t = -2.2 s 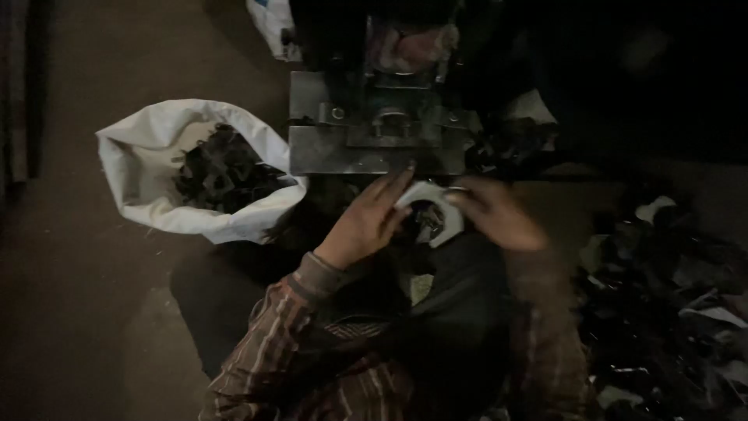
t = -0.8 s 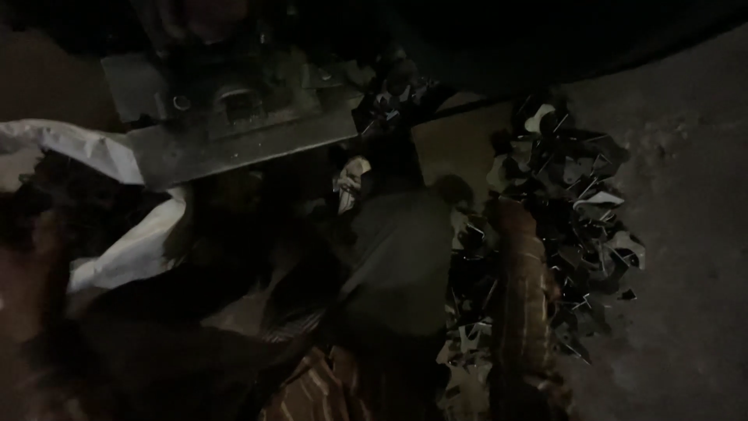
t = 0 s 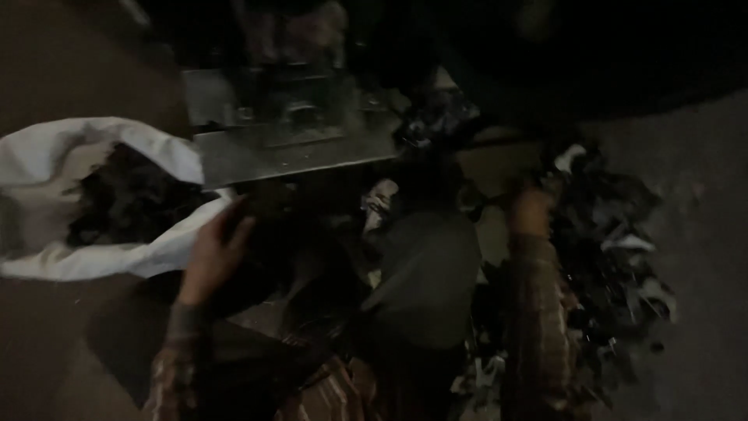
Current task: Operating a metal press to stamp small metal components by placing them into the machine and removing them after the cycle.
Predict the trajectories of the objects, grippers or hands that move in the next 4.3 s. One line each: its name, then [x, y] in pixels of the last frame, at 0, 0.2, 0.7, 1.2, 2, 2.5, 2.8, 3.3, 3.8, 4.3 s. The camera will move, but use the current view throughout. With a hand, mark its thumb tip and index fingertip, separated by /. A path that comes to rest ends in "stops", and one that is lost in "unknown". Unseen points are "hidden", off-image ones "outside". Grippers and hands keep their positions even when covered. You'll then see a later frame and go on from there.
U-shaped metal bracket: [493, 199] [452, 159] [326, 175] [316, 123] hidden hidden hidden hidden hidden hidden
U-shaped metal bracket: hidden hidden hidden hidden hidden [367, 140] [308, 118] [306, 122] hidden hidden
left hand: [250, 218]/[244, 194] [292, 218]/[300, 198] [305, 198]/[313, 178] [295, 140]/[271, 109] [115, 175]/[88, 166] [335, 185]/[316, 151] [286, 141]/[265, 108] [272, 144]/[262, 120] [157, 213]/[154, 196] [235, 218]/[225, 199]
right hand: [520, 184]/[517, 185] [486, 151]/[483, 144] [355, 175]/[353, 146] [342, 163]/[351, 136] [493, 159]/[501, 157] [417, 160]/[423, 169] [339, 147]/[347, 144] [322, 154]/[334, 135] [516, 208]/[517, 195] [518, 207]/[519, 206]

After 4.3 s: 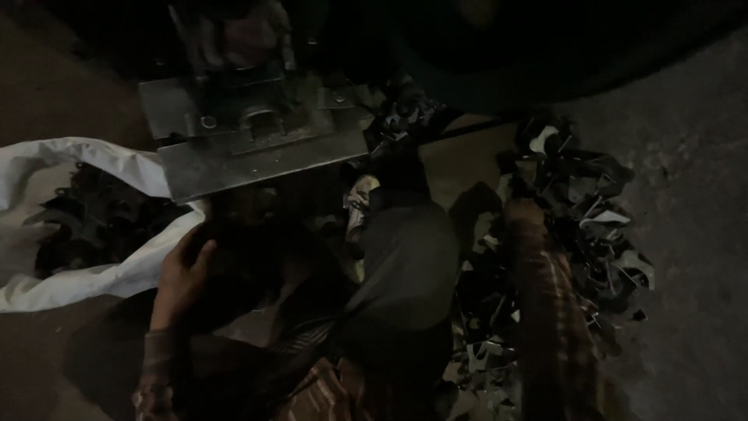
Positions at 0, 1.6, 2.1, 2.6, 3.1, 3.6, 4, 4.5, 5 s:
white woven sack of metal parts: [84, 225] [84, 225] [84, 225] [84, 225] [84, 225] [84, 225] [84, 225] [84, 225] [84, 208]
U-shaped metal bracket: hidden hidden hidden [525, 184] [296, 222] [256, 130] [262, 125] [69, 186] hidden
left hand: [213, 241]/[202, 223] [243, 153]/[237, 147] unknown
right hand: [501, 200]/[502, 198] [296, 167]/[309, 132] [533, 190]/[543, 188] [554, 174]/[578, 176] [312, 219]/[320, 228] [287, 172]/[300, 142] [293, 160]/[303, 135] [313, 207]/[309, 182] [318, 205]/[317, 188]

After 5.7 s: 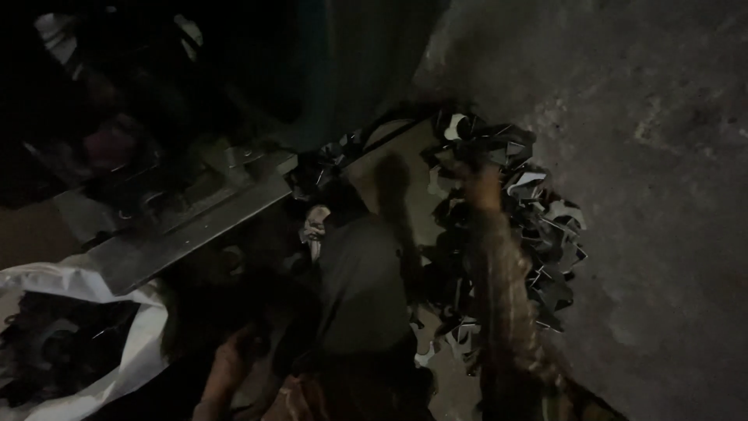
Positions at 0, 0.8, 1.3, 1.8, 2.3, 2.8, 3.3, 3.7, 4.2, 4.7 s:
U-shaped metal bracket: hidden hidden [466, 175] [255, 257] [182, 199] [182, 193] [169, 205] hidden hidden hidden
U-shaped metal bracket: hidden hidden hidden hidden hidden hidden hidden hidden [419, 202] [236, 230]
left hand: [248, 341]/[246, 330] [255, 342]/[248, 328] [257, 342]/[254, 334] [227, 278]/[208, 241] [168, 231]/[140, 211] [179, 220]/[141, 203] [160, 229]/[143, 217] [22, 341]/outside [180, 315]/[167, 296] [233, 289]/[210, 252]
right hand: [458, 167]/[465, 156] [412, 188]/[426, 188] [450, 197]/[457, 173] [265, 240]/[252, 225] [219, 222]/[226, 195] [211, 199]/[215, 185] [200, 222]/[205, 193] [414, 212]/[415, 202] [412, 211]/[429, 196] [234, 271]/[240, 228]

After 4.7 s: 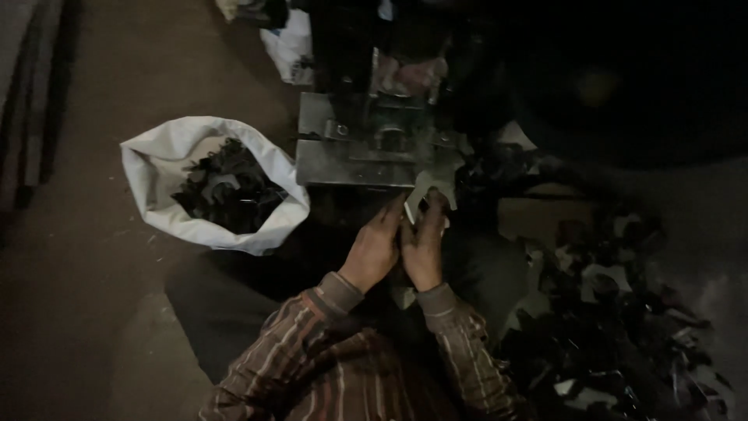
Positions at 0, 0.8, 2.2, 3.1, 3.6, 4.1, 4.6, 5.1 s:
U-shaped metal bracket: [430, 187] [390, 133] hidden hidden hidden hidden hidden hidden
U-shaped metal bracket: hidden hidden [418, 152] [314, 159] hidden hidden hidden hidden
U-shaped metal bracket: hidden hidden hidden hidden [560, 221] [385, 146] [392, 147] hidden
left hand: [397, 232]/[403, 192] [369, 154]/[356, 117] [407, 188]/[395, 159] [288, 176]/[288, 162] [334, 200]/[332, 181] [364, 169]/[355, 143] [373, 160]/[366, 152] [237, 177]/[224, 164]
right hand: [404, 218]/[432, 188] [398, 167]/[416, 146] [456, 186]/[462, 198] [456, 200]/[462, 178] [554, 228]/[552, 223] [415, 172]/[414, 159] [409, 169]/[411, 164] [582, 264]/[577, 277]

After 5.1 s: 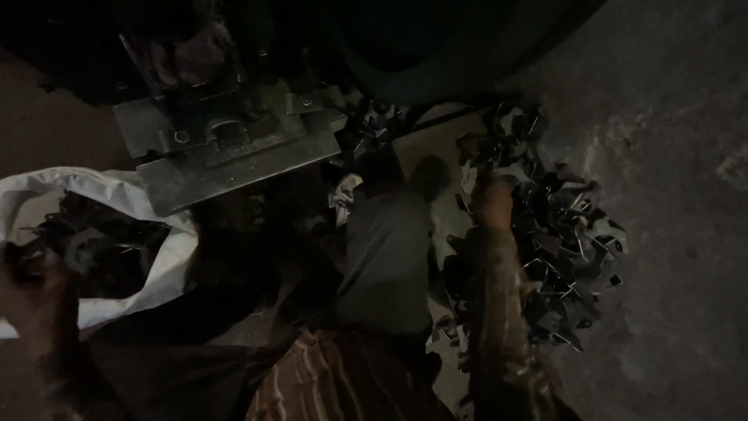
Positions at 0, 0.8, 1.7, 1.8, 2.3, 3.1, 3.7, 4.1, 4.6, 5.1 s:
U-shaped metal bracket: hidden [303, 179] [244, 134] [246, 133] hidden hidden hidden hidden hidden hidden
U-shaped metal bracket: hidden hidden hidden hidden [442, 150] [240, 138] [242, 135] hidden hidden hidden
U-shaped metal bracket: hidden hidden hidden hidden hidden hidden hidden hidden [455, 169] [269, 155]
left hand: [70, 244]/[44, 235] [277, 198]/[259, 167] [231, 163]/[197, 135] [233, 161]/[196, 134] [68, 230]/[53, 218] [229, 171]/[208, 150] [221, 153]/[203, 137] [64, 242]/[52, 238] [206, 233]/[197, 216] [267, 191]/[246, 165]
right hand: [478, 186]/[479, 199] [359, 231]/[345, 220] [281, 170]/[285, 136] [283, 169]/[287, 135] [421, 151]/[423, 152] [284, 155]/[283, 141] [269, 152]/[278, 135] [448, 163]/[463, 156] [464, 179]/[471, 186] [317, 161]/[312, 163]

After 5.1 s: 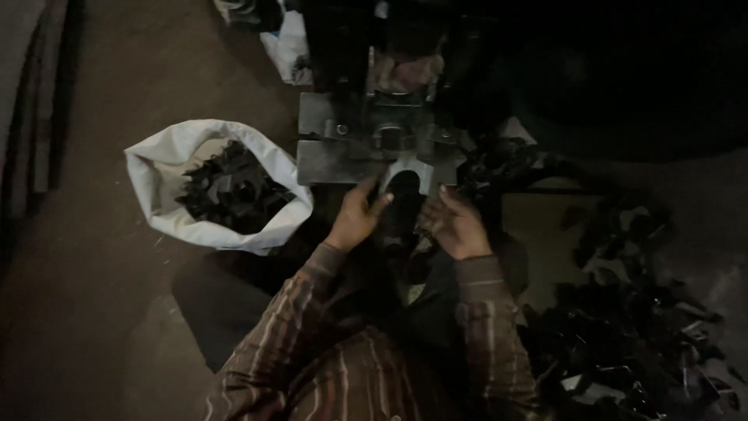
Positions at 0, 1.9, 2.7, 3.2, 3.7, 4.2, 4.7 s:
U-shaped metal bracket: hidden [605, 253] [390, 141] [377, 134] hidden hidden hidden
U-shaped metal bracket: hidden hidden hidden hidden hidden [580, 256] [538, 241]
left hand: [393, 201]/[382, 173] [300, 187]/[298, 174] [367, 167]/[360, 142] [359, 152]/[349, 129] [232, 176]/[224, 167] [301, 214]/[298, 198] [324, 223]/[319, 206]
right hand: [447, 190]/[440, 191] [574, 255]/[577, 254] [407, 175]/[420, 158] [390, 162]/[404, 146] [551, 225]/[550, 232] [540, 243]/[559, 233] [524, 247]/[537, 250]

